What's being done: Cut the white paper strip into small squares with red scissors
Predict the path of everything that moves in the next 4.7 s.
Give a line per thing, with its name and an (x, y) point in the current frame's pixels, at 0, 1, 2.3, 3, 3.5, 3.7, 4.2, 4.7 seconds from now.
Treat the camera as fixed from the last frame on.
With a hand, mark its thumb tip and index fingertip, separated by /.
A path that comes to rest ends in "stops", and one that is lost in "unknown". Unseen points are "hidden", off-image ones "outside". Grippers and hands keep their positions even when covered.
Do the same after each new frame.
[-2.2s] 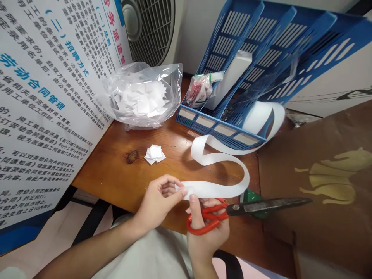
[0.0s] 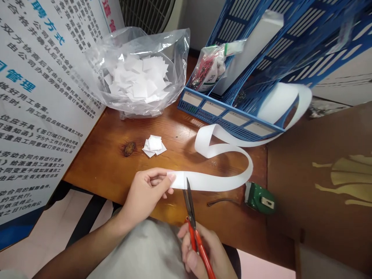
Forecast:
red-handled scissors: (192, 223) (190, 214) (189, 215) (186, 213) (196, 201) (199, 202) (206, 200) (216, 203)
long white paper strip: (235, 170) (237, 170) (234, 167) (228, 160) (228, 144) stops
small white paper square: (177, 180) (182, 180) (180, 180) (178, 178) (155, 143) (154, 141) (153, 141) (178, 149)
left hand: (178, 175)/(177, 180) (178, 176)/(180, 178) (178, 176)/(180, 177) (177, 174)/(177, 176) (156, 146)/(157, 146) (154, 138)/(155, 140) (154, 137)/(156, 135) (175, 144)/(177, 146)
right hand: (183, 249)/(178, 240) (183, 239)/(175, 229) (179, 222)/(175, 236) (175, 219)/(175, 237) (185, 206)/(182, 217) (187, 208)/(183, 217) (197, 208)/(188, 218) (208, 213)/(192, 218)

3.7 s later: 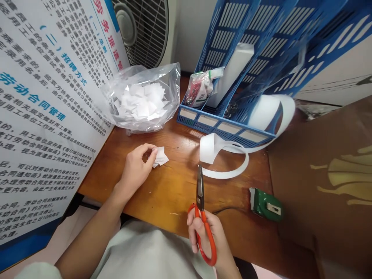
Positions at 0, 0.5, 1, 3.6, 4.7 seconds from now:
red-handled scissors: (201, 207) (210, 206) (221, 209) (193, 183) (193, 183)
long white paper strip: (224, 153) (224, 153) (224, 153) (218, 145) (223, 170)
small white paper square: (158, 153) (157, 153) (178, 159) hidden (165, 182)
left hand: (157, 150)/(159, 152) (157, 149)/(159, 148) (175, 154)/(177, 156) unknown
right hand: (191, 214)/(189, 225) (200, 214)/(193, 226) (212, 219)/(198, 227) (298, 145)/(281, 143) (211, 180)/(205, 188)

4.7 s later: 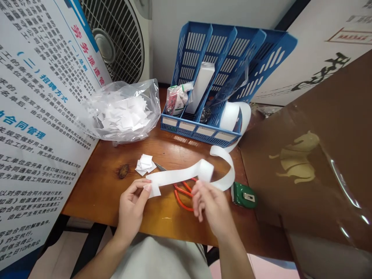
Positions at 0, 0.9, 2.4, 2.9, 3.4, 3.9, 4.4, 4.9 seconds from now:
red-handled scissors: (180, 188) (180, 188) (180, 188) (176, 184) (187, 234) (176, 224) (172, 215) (174, 215)
long white paper strip: (203, 170) (212, 191) (215, 173) (219, 170) (191, 177) (199, 192) (204, 191) (204, 191)
small white paper square: (153, 189) (167, 190) (161, 185) (158, 171) (152, 171) (160, 184) (168, 194) (168, 194)
left hand: (150, 185)/(152, 189) (168, 185)/(166, 177) (163, 180)/(167, 186) (160, 169)/(162, 172) (155, 169)/(157, 174) (162, 180)/(163, 185) (167, 190)/(167, 198) (166, 190)/(167, 198)
right hand: (194, 180)/(191, 189) (172, 189)/(170, 187) (187, 192)/(184, 188) (194, 195)/(186, 186) (192, 263)/(192, 235) (185, 260)/(173, 236) (184, 256)/(172, 230) (181, 259)/(172, 232)

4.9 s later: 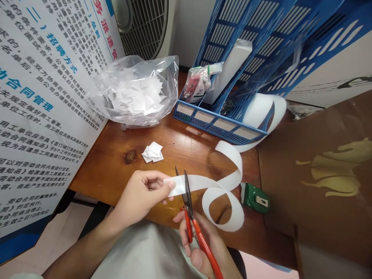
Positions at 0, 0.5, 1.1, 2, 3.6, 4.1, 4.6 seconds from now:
right hand: (187, 253)/(175, 222) (186, 226)/(175, 226) (189, 231)/(175, 227) (184, 225)/(173, 228) (183, 235)/(171, 223) (183, 227)/(173, 227) (180, 229)/(176, 229)

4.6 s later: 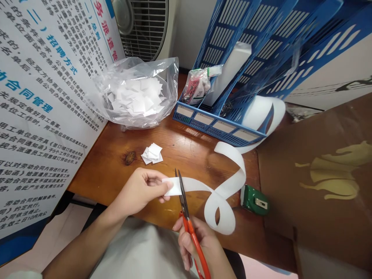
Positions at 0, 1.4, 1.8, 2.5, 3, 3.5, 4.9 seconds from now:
red-handled scissors: (186, 215) (194, 201) (204, 202) (202, 201) (203, 200) (205, 202) (243, 211)
long white paper strip: (220, 196) (241, 176) (241, 176) (241, 176) (241, 176) (241, 176) (209, 155)
small white paper square: (173, 187) (151, 149) (151, 145) (151, 139) (156, 136) (160, 145) (182, 200)
small white paper square: hidden (159, 149) (178, 146) (170, 147) stops
left hand: (177, 186)/(174, 191) (151, 145)/(152, 144) (176, 143)/(176, 145) (150, 134)/(149, 137) (154, 134)/(153, 136) (168, 139)/(168, 141) (187, 190)/(185, 195)
right hand: (180, 231)/(175, 231) (188, 207)/(185, 218) (198, 209)/(189, 215) (196, 207)/(187, 213) (196, 207)/(187, 212) (200, 210)/(190, 214) (209, 197)/(220, 203)

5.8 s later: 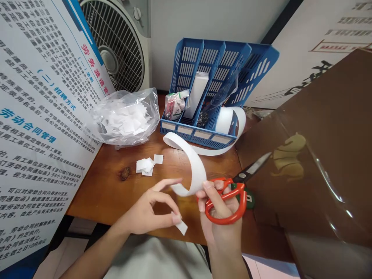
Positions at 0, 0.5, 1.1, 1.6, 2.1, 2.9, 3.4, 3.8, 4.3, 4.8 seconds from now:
red-handled scissors: (237, 182) (250, 194) (221, 190) (231, 190) (223, 191) (224, 194) (229, 192) (234, 196) (198, 205) hidden
long white paper strip: (196, 164) (212, 165) (188, 156) (202, 158) (202, 158) (202, 160) (207, 156) (204, 162) (156, 167) (177, 182)
small white paper square: (181, 226) (193, 215) (184, 210) (176, 191) (179, 189) (177, 185) (167, 190) (184, 200) (174, 198) (163, 197)
left hand: (182, 220)/(179, 220) (191, 217)/(192, 217) (187, 202)/(185, 204) (171, 191)/(175, 189) (177, 198)/(182, 191) (178, 186)/(176, 189) (167, 186)/(169, 188) (185, 199)/(185, 203) (148, 172)/(144, 169) (158, 197)/(160, 202)
right hand: (204, 182)/(214, 189) (219, 187)/(227, 197) (190, 189)/(204, 199) (196, 187)/(210, 196) (193, 188)/(204, 196) (196, 189)/(204, 197) (202, 196)/(212, 199) (201, 195)/(213, 201) (195, 215)/(198, 210) (173, 201)/(179, 170)

